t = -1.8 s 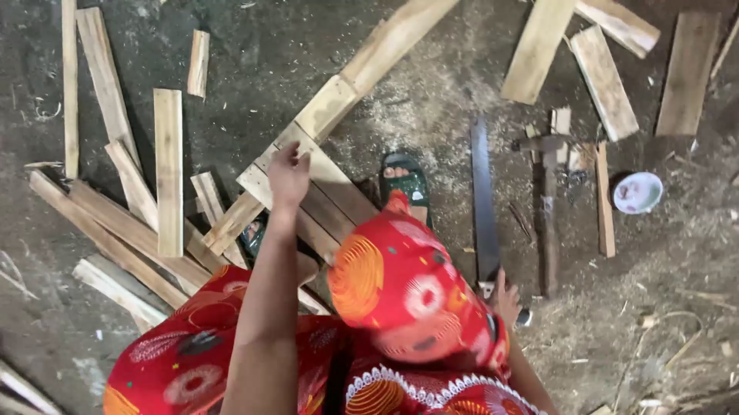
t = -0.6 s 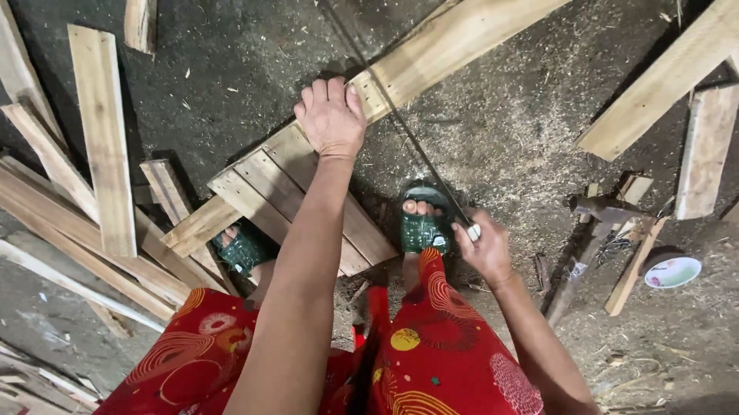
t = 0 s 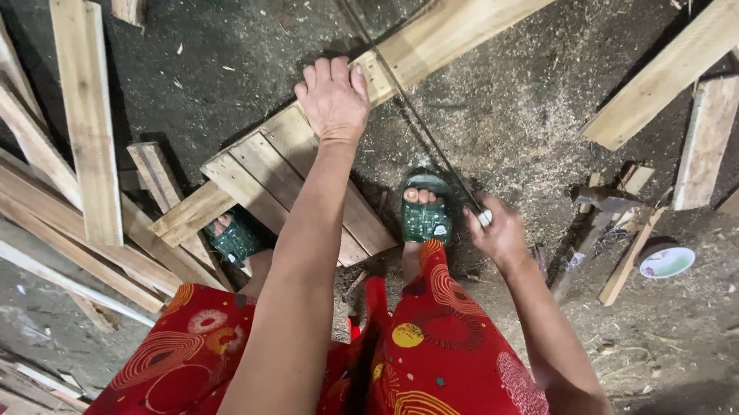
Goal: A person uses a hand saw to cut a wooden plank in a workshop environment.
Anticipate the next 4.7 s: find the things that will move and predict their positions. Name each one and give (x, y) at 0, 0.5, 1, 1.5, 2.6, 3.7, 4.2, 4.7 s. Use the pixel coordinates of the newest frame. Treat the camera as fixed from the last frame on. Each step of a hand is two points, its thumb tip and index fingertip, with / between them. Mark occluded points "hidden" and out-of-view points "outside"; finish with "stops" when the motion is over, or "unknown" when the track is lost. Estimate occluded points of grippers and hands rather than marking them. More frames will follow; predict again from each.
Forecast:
hand saw: (421, 127) (414, 126) (431, 135) (417, 123) (401, 117) (538, 125) (480, 213) (486, 234)
wooden chair frame with slats and long curved board: (321, 136) (324, 138) (325, 134) (322, 135) (329, 140) (316, 161) (322, 158) (317, 172)
left hand: (354, 69)/(344, 72) (355, 70)/(345, 71) (349, 59)/(340, 64) (352, 65)/(343, 69) (352, 62)/(340, 73) (347, 76)/(331, 89) (321, 74)/(314, 92) (307, 97)/(306, 111)
right hand: (470, 207)/(475, 199) (463, 202)/(466, 186) (486, 221)/(482, 216) (475, 204)/(479, 193) (460, 208)/(464, 195) (525, 252)/(542, 251) (493, 303)/(514, 285) (519, 285)/(532, 272)

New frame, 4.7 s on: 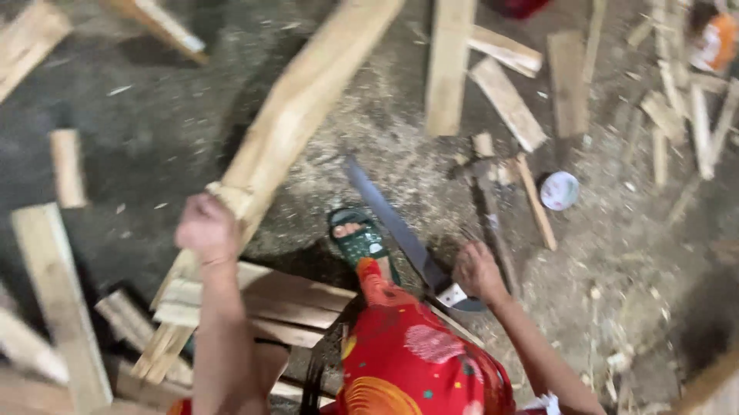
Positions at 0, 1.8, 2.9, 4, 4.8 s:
wooden chair frame with slats and long curved board: (237, 248) (298, 191) (290, 233) (261, 211) (265, 218)
wide brownish wooden plank: hidden (20, 407) (111, 249) (169, 360) (169, 360)
left hand: (204, 197)/(209, 208) outside (95, 376)/(75, 361) (180, 298)/(159, 280) (175, 291)/(150, 277)
right hand: (453, 266)/(456, 250) (292, 168)/(294, 171) (282, 195)/(280, 190) (273, 162)/(266, 160) (290, 250)/(298, 235)

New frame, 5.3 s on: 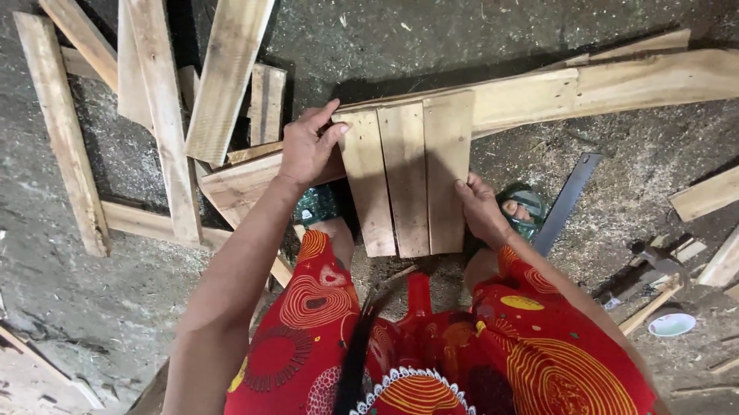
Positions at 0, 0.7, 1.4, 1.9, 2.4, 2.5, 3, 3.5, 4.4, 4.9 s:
hand saw: (563, 207) (563, 207) (563, 207) (563, 207) (567, 271) (576, 278) (655, 266) (647, 193) (618, 123) (613, 137)
wooden chair frame with slats and long curved board: (462, 133) (450, 126) (447, 122) (490, 140) (462, 141) (457, 142) (463, 145) (462, 133) (469, 119) (472, 122)
left hand: (348, 128)/(336, 100) (338, 121)/(327, 114) (339, 115)/(328, 112) (415, 134)/(418, 99) (526, 87)/(514, 58) (527, 86)/(513, 61) (548, 88)/(510, 76) (534, 76)/(498, 69) (554, 45)/(519, 60) (556, 48)/(523, 59)
right hand: (459, 179)/(456, 184) (483, 173)/(481, 159) (592, 75)/(576, 92) (559, 297)/(570, 289) (505, 320)/(534, 306) (517, 332)/(542, 312) (566, 364)/(564, 335) (570, 298)/(572, 275) (578, 212)/(584, 192) (562, 236)/(573, 214)

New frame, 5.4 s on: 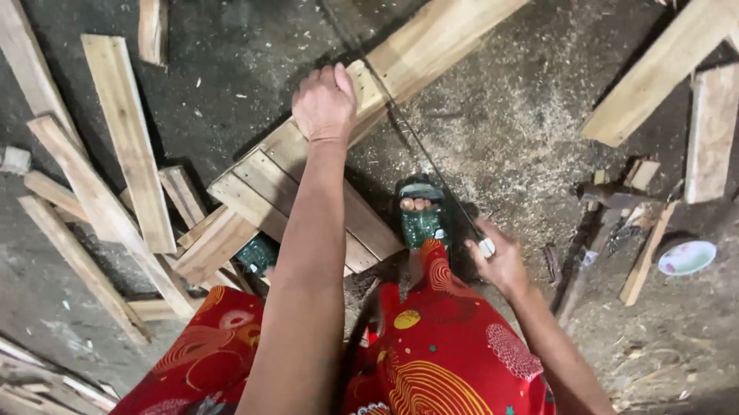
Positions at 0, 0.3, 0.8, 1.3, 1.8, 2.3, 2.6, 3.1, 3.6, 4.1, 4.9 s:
hand saw: (416, 138) (389, 111) (402, 134) (422, 149) (421, 148) (407, 133) (424, 161) (410, 103) (404, 104) (395, 103) (370, 89)
wooden chair frame with slats and long curved board: (316, 152) (315, 153) (315, 152) (313, 147) (319, 150) (316, 151) (316, 150) (312, 144) (309, 145) (311, 149) (297, 142)
left hand: (336, 65)/(337, 84) (334, 63)/(336, 87) (336, 66)/(335, 83) (336, 64)/(335, 81) (335, 65)/(335, 86) (336, 65)/(336, 88) (335, 62)/(336, 82) (331, 68)/(334, 80) (328, 64)/(332, 78) (327, 63)/(334, 79) (307, 51)/(322, 77)
right hand: (471, 234)/(476, 211) (441, 192)/(447, 165) (460, 222)/(465, 196) (475, 244)/(480, 220) (479, 248)/(484, 221) (467, 234)/(472, 209) (475, 251)/(481, 221) (442, 192)/(446, 169) (444, 201)/(447, 177) (441, 200)/(446, 173) (426, 181)/(427, 150)

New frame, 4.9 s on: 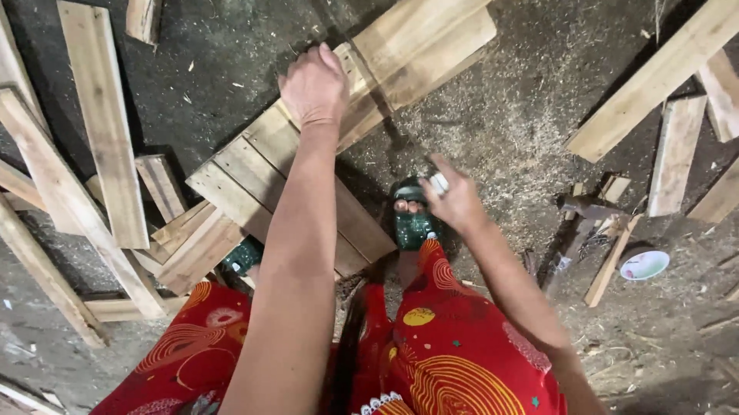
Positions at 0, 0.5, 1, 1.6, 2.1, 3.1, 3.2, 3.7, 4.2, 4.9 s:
hand saw: (375, 92) (384, 104) (398, 129) (396, 133) (378, 96) (409, 148) (415, 162) (412, 147) (376, 107) (413, 159)
left hand: (323, 47)/(332, 76) (328, 49)/(337, 79) (329, 50)/(338, 80) (331, 49)/(339, 88) (327, 45)/(335, 87) (336, 59)/(327, 76) stops
right hand: (430, 187)/(433, 157) (425, 193)/(430, 163) (444, 224)/(447, 195) (444, 226)/(451, 200) (429, 202)/(434, 175) (450, 230)/(455, 203) (449, 235)/(455, 208) (447, 233)/(450, 205) (437, 233)/(442, 205) (459, 262)/(465, 236)

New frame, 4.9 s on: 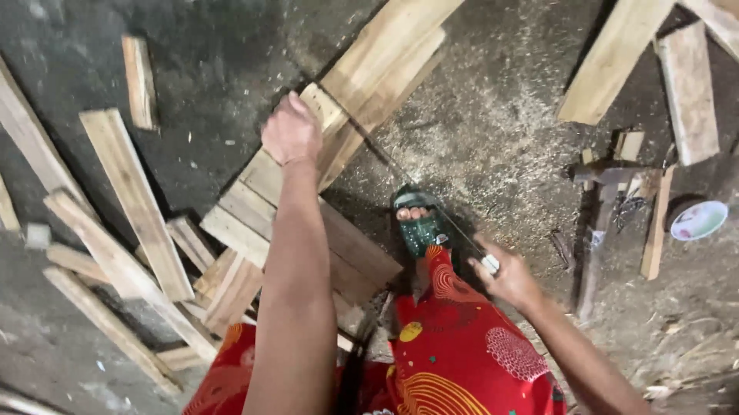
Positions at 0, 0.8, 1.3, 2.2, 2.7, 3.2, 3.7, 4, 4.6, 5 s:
hand saw: (398, 171) (364, 142) (390, 164) (392, 172) (347, 137) (357, 141) (358, 125) (378, 144) (360, 130) (400, 115)
wooden chair frame with slats and long curved board: (296, 173) (297, 183) (293, 177) (292, 191) (292, 189) (295, 187) (303, 179) (301, 176) (300, 182) (298, 184)
left hand: (300, 100)/(303, 116) (287, 94)/(302, 122) (291, 99)/(297, 113) (286, 114)/(285, 130) (291, 110)/(292, 130) (295, 108)/(293, 128) (303, 96)/(305, 120) (314, 97)/(307, 112) (312, 106)/(299, 114) (311, 120)/(301, 111)
right hand: (468, 262)/(470, 233) (439, 223)/(438, 201) (459, 252)/(461, 225) (463, 238)/(461, 211) (429, 224)/(425, 198) (442, 215)/(439, 185) (426, 203)/(425, 172) (447, 234)/(449, 207) (421, 204)/(417, 175) (448, 202)/(448, 175)

